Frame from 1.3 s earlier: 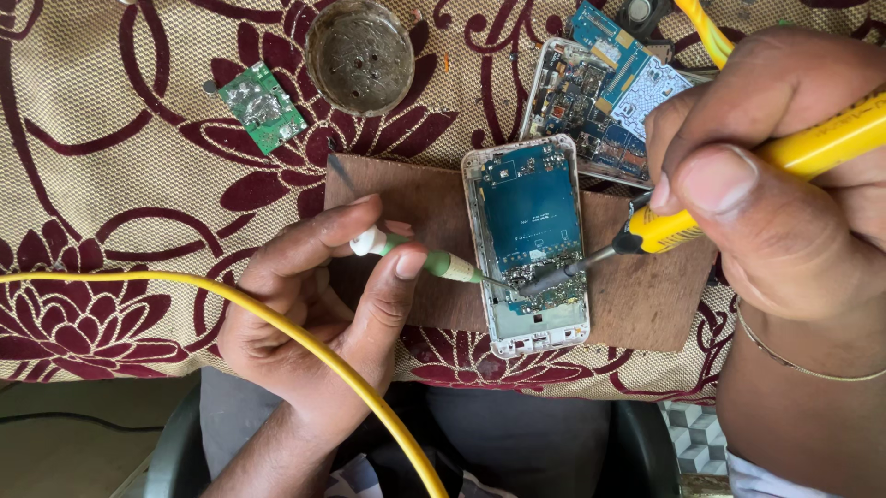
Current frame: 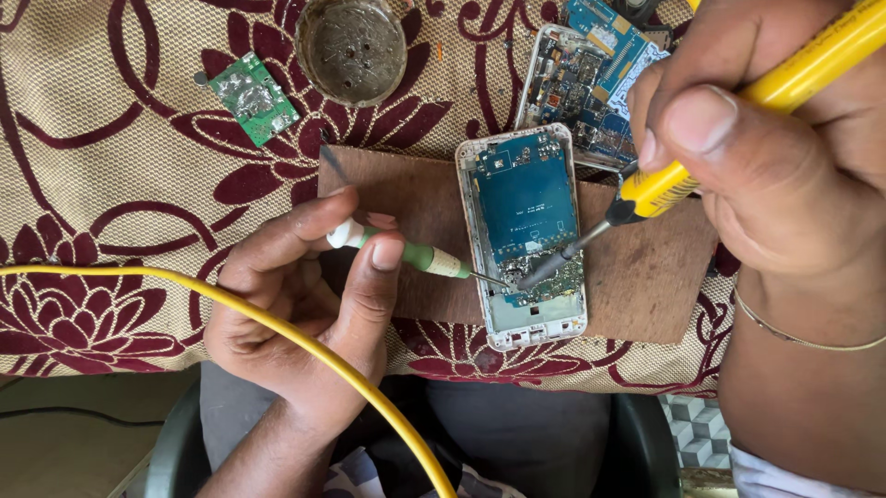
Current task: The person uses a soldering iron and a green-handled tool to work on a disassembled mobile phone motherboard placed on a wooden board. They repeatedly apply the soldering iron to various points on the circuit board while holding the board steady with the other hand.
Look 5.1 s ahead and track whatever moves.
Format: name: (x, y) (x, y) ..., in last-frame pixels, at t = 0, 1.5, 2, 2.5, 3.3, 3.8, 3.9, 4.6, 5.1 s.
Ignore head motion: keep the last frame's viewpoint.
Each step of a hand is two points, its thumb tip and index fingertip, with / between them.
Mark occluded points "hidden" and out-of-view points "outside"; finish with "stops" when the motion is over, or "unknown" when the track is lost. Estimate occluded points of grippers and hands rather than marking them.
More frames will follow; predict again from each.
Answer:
yellow soldering iron: (713, 145) (715, 145) (719, 152) (709, 145) (723, 123) (743, 127) (733, 127) (748, 122) (746, 113)
green-handled screwdriver: (417, 256) (412, 255) (409, 254) (376, 264) (379, 275) (385, 284) (385, 282) (388, 281) (392, 275)
left hand: (380, 245)/(325, 214) (378, 244)/(322, 212) (375, 244)/(318, 209) (350, 249)/(301, 227) (372, 252)/(313, 228) (364, 261)/(310, 229) (365, 259)/(315, 232) stops
right hand: (708, 117)/(695, 140) (726, 113)/(744, 136) (724, 130)/(699, 147) (716, 122)/(698, 148) (712, 109)/(687, 144) (722, 104)/(703, 135) (716, 107)/(694, 138) (727, 100)/(701, 141) (726, 95)/(705, 123)

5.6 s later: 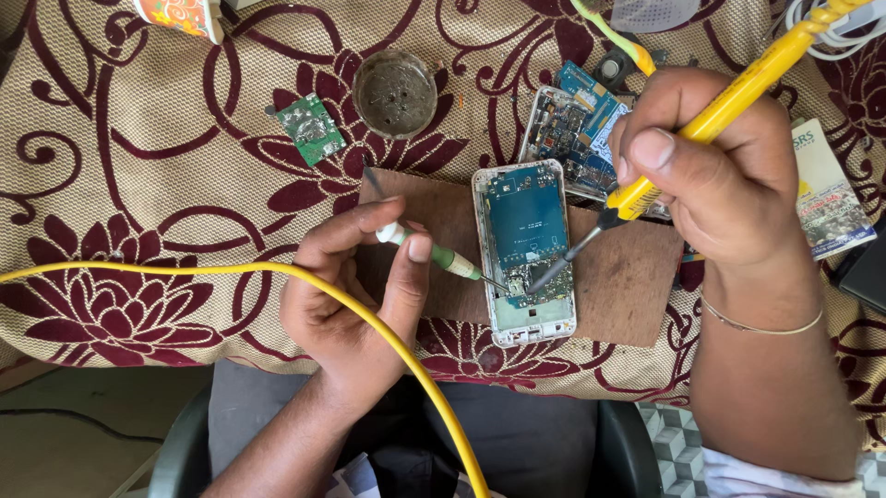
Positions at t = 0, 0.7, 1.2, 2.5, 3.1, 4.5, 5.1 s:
yellow soldering iron: (673, 156) (688, 150) (856, 56) outside outside outside outside
green-handled screwdriver: (440, 256) (438, 257) (365, 262) (395, 261) (378, 268) stops
white phone with teal motherboard: (525, 253) (525, 253) (525, 253) (525, 253) (527, 263) (541, 262) (563, 280)
left hand: (415, 247)/(383, 223) (412, 246)/(383, 223) (331, 215)/(350, 196) (335, 225)/(317, 197) (587, 355)/(556, 199) (541, 352)/(578, 159) (572, 356)/(558, 191)
right hand: (665, 143)/(653, 164) (694, 135)/(674, 153) outside/(803, 102) outside/(856, 51) outside outside outside/(870, 128)

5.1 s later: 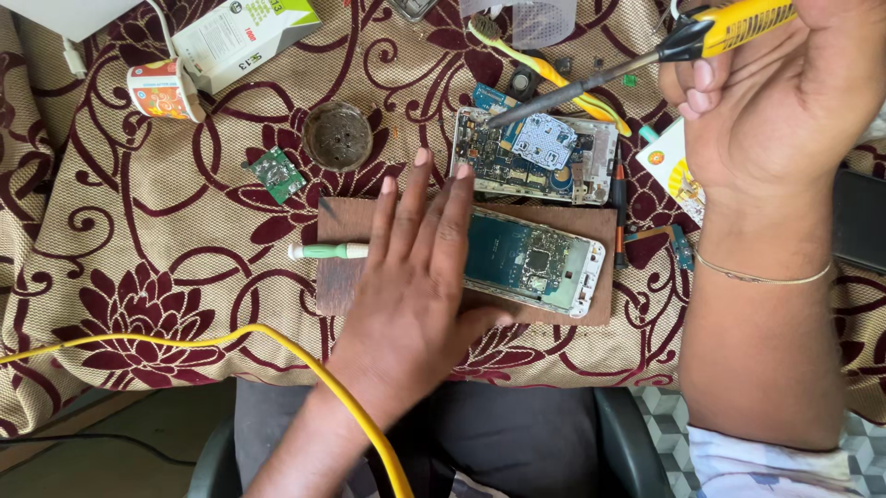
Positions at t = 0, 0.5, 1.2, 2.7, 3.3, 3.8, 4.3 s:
yellow soldering iron: (789, 8) (768, 17) (752, 66) (603, 97) (595, 133) (573, 146) (575, 149)
green-handled screwdriver: (352, 250) (352, 250) (336, 234) (370, 266) (374, 264) (373, 257) (372, 256)
white phone with teal motherboard: (521, 260) (529, 244) stops
left hand: (511, 318)/(457, 170) (501, 318)/(411, 187) (344, 252)/(314, 229) (408, 278)/(399, 256) (403, 276)/(398, 262) (400, 264)/(400, 255) (400, 263)/(398, 253)
right hand: outside/(735, 74) (808, 2)/(724, 80) (765, 16)/(713, 85) (603, 73)/(603, 97) (583, 116)/(589, 139) (551, 144)/(555, 153) (560, 148)/(560, 150)

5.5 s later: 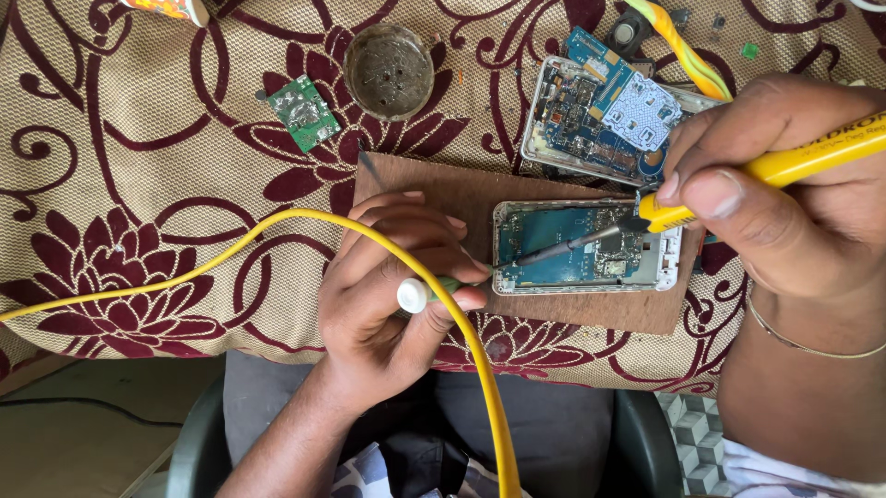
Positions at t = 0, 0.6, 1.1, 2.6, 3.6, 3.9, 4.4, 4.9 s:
yellow soldering iron: (731, 185) (730, 183) (733, 186) (725, 217) (735, 227) (732, 243) (722, 269) (720, 270)
right hand: (711, 187)/(698, 183) (718, 184)/(705, 177) (714, 190)/(711, 179) (707, 222)/(694, 204) (716, 236)/(697, 218) (704, 250)/(694, 226) (692, 272)/(684, 244) (687, 275)/(684, 244)

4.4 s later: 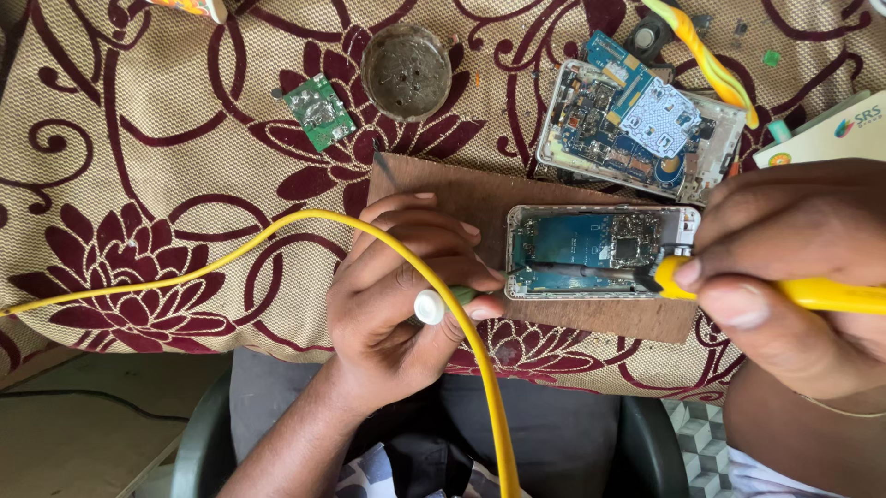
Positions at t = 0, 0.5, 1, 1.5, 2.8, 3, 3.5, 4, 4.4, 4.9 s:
yellow soldering iron: (755, 288) (752, 289) (762, 277) (763, 276) (747, 96) (563, 29) (491, 52) (409, 17) outside outside
right hand: (723, 289)/(714, 259) (717, 292)/(714, 259) (734, 276)/(719, 250) (726, 271)/(720, 244) (699, 129)/(679, 106) (537, 44)/(546, 37) (439, 82)/(482, 57) (362, 62)/(398, 40) (394, 32)/(429, 32) outside/(652, 2)

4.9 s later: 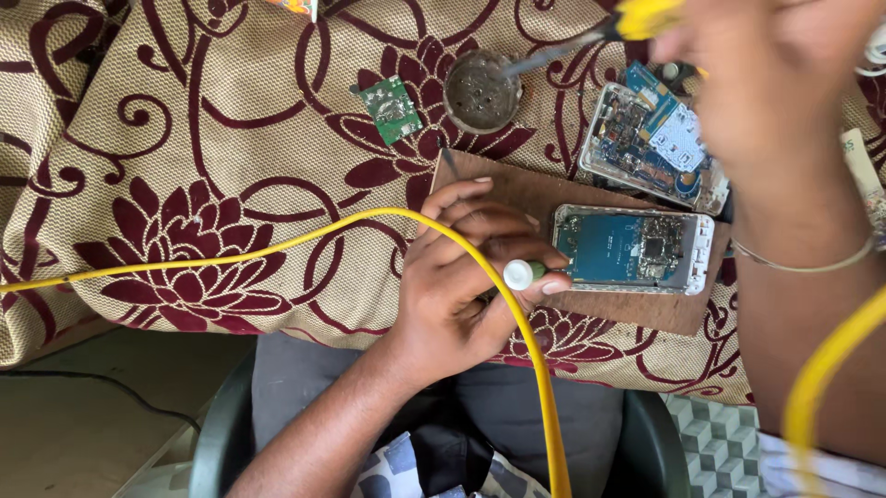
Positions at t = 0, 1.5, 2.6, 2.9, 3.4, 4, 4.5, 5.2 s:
yellow soldering iron: (671, 11) (797, 254) (790, 272) (789, 270) (787, 270) (782, 274) (782, 314) (774, 321)
green-handled screwdriver: (536, 270) (526, 275) (527, 277) (527, 284) stops
left hand: (563, 285)/(553, 270) (569, 293)/(545, 262) (570, 294)/(545, 265) (572, 300)/(546, 271) stops
right hand: outside/(699, 38) (799, 260)/(766, 249) (790, 283)/(750, 270) (790, 283)/(745, 268) (786, 278)/(752, 263) (781, 285)/(744, 266) (765, 326)/(735, 298) (749, 323)/(735, 297)

